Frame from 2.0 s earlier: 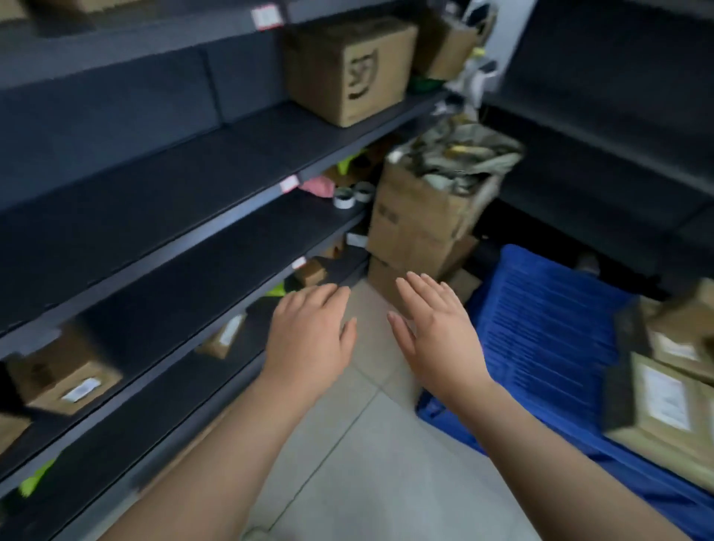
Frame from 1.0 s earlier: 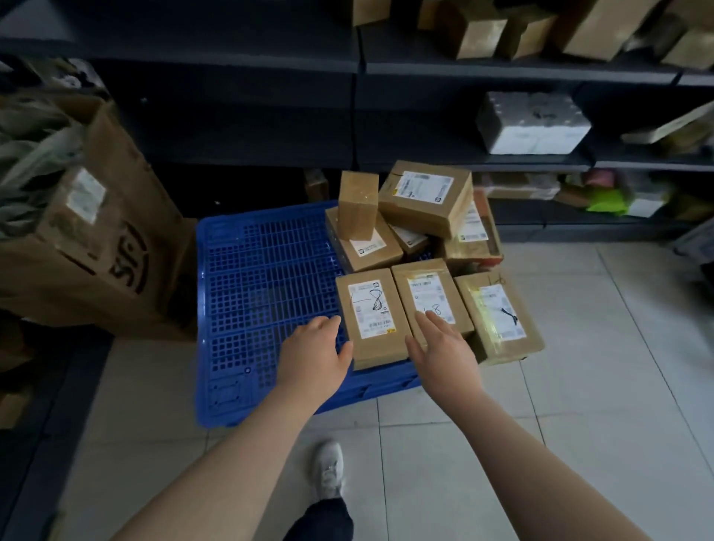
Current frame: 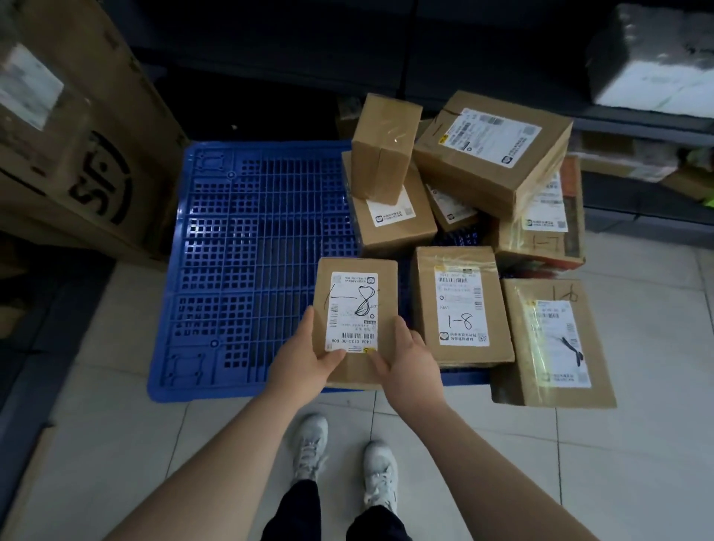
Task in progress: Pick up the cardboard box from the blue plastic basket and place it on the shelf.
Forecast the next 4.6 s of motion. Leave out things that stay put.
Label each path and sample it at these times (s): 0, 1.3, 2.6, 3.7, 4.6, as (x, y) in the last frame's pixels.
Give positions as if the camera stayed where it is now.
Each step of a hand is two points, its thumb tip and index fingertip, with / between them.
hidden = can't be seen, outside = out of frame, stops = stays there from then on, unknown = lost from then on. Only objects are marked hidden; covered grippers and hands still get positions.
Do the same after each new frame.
cardboard box with a large scribbled 8 on its label: (355, 318) outside outside outside outside
left hand: (344, 346)/(309, 300) outside outside outside outside
right hand: (373, 347)/(394, 313) outside outside outside outside

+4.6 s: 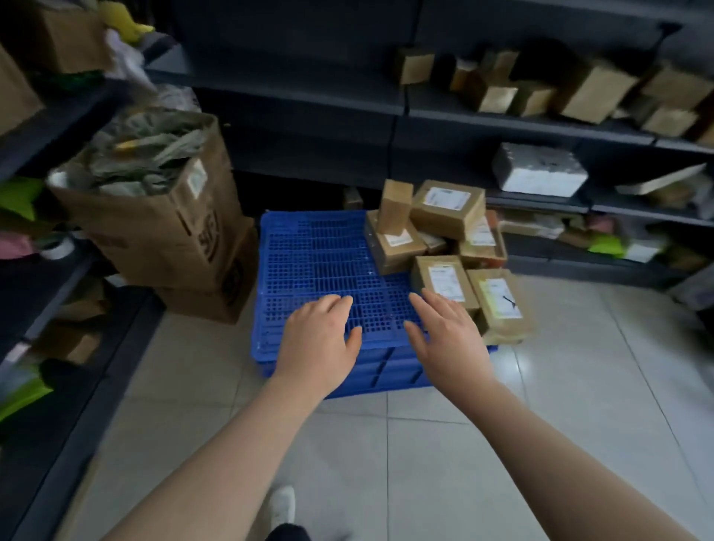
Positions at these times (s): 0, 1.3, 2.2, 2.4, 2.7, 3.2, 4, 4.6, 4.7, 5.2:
cardboard box marked 1-8: (444, 284) (443, 276) (391, 240) (326, 245) (158, 304) outside outside outside outside outside
left hand: (360, 320)/(350, 286) (436, 294)/(420, 280) (389, 260)/(361, 244) (326, 269)/(289, 253) (173, 331)/(111, 324) outside outside outside outside outside
right hand: (409, 323)/(415, 295) (454, 292)/(459, 284) (405, 253)/(397, 230) (344, 256)/(331, 231) (197, 304)/(173, 279) outside outside outside outside outside

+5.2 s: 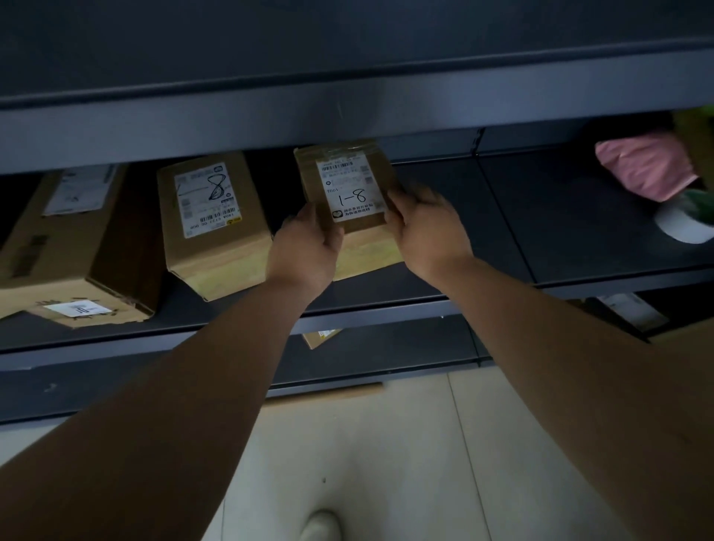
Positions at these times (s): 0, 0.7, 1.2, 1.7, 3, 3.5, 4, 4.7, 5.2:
cardboard box marked 1-8: (351, 206) (369, 228) stops
left hand: (339, 224)/(328, 211) outside unknown

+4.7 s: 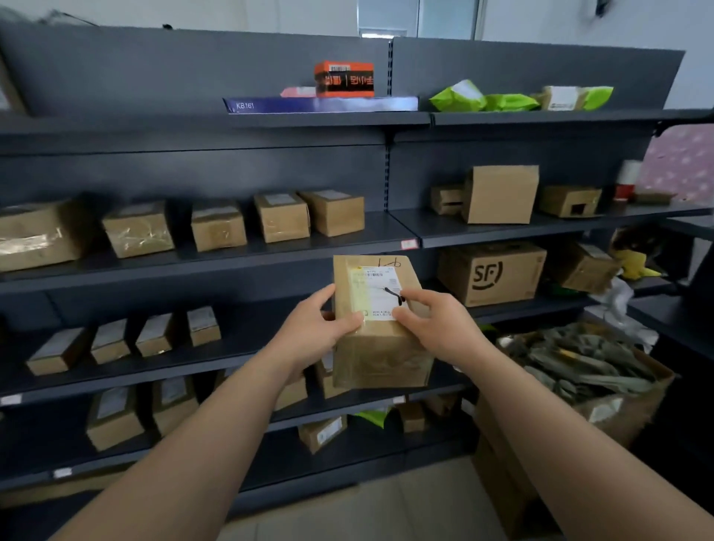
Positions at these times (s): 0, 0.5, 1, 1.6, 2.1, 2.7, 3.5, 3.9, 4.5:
taped cardboard box marked 1-6: (379, 318) (399, 233) (396, 213) (379, 215) (375, 208) stops
left hand: (363, 312)/(338, 276) (395, 222)/(380, 206) (391, 197)/(377, 191) (374, 197)/(361, 191) (372, 191)/(362, 187) (425, 244)/(419, 234) outside outside outside
right hand: (395, 303)/(400, 282) (415, 213)/(415, 203) (404, 191)/(408, 188) (386, 193)/(387, 193) (388, 191)/(387, 189) (443, 247)/(447, 236) outside unknown

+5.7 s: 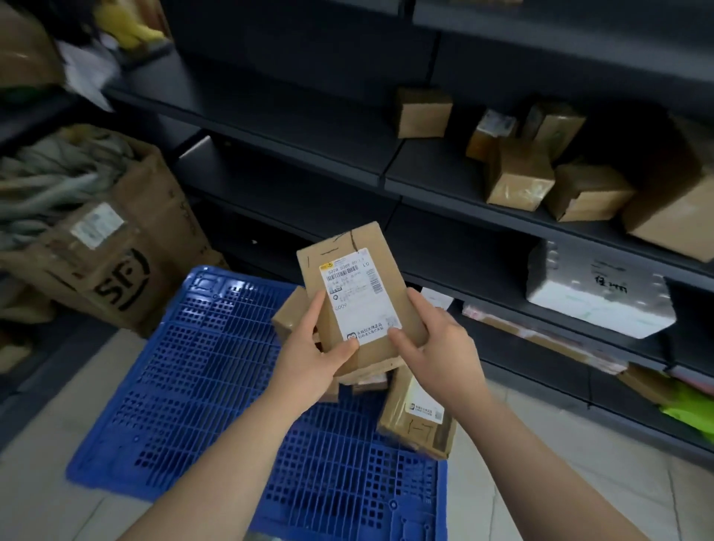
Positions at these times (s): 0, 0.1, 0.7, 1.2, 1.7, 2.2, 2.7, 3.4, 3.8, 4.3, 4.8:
wide cardboard box with a white shipping label: (359, 301) (325, 296) outside hidden hidden outside outside outside stops
left hand: (356, 339)/(322, 283) (323, 340)/(281, 281) outside unknown
right hand: (391, 325)/(410, 282) (360, 324)/(380, 271) outside unknown

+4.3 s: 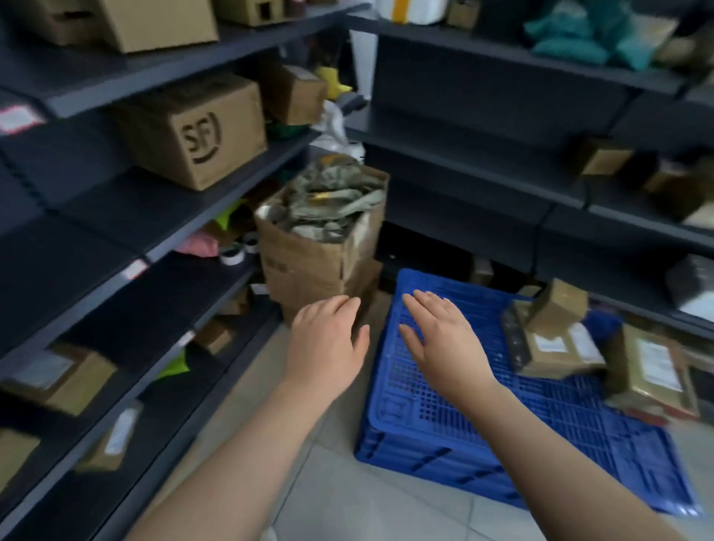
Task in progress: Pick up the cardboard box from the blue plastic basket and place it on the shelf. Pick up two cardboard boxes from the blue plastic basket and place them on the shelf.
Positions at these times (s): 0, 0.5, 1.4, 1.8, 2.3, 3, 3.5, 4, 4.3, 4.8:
small narrow cardboard box: (557, 308) (557, 308) (561, 302) (550, 304) (537, 314) (504, 294) (336, 284) (51, 354) outside outside
small cardboard box with a yellow-cornered label: (586, 346) (586, 346) (586, 346) (578, 337) (600, 314) (579, 287) (422, 254) (171, 284) (55, 280) outside
left hand: (365, 324)/(356, 298) (546, 296)/(539, 270) (599, 311)/(579, 276) (582, 312)/(565, 279) (566, 334)/(547, 300) (544, 316)/(512, 283) (383, 295)/(335, 277) (87, 346)/(5, 352) outside outside
right hand: (402, 323)/(406, 291) (592, 324)/(600, 306) (606, 339)/(609, 326) (576, 355)/(583, 334) (593, 330)/(606, 309) (575, 306)/(584, 277) (425, 282)/(425, 238) (183, 311)/(177, 262) (71, 306)/(61, 262) outside

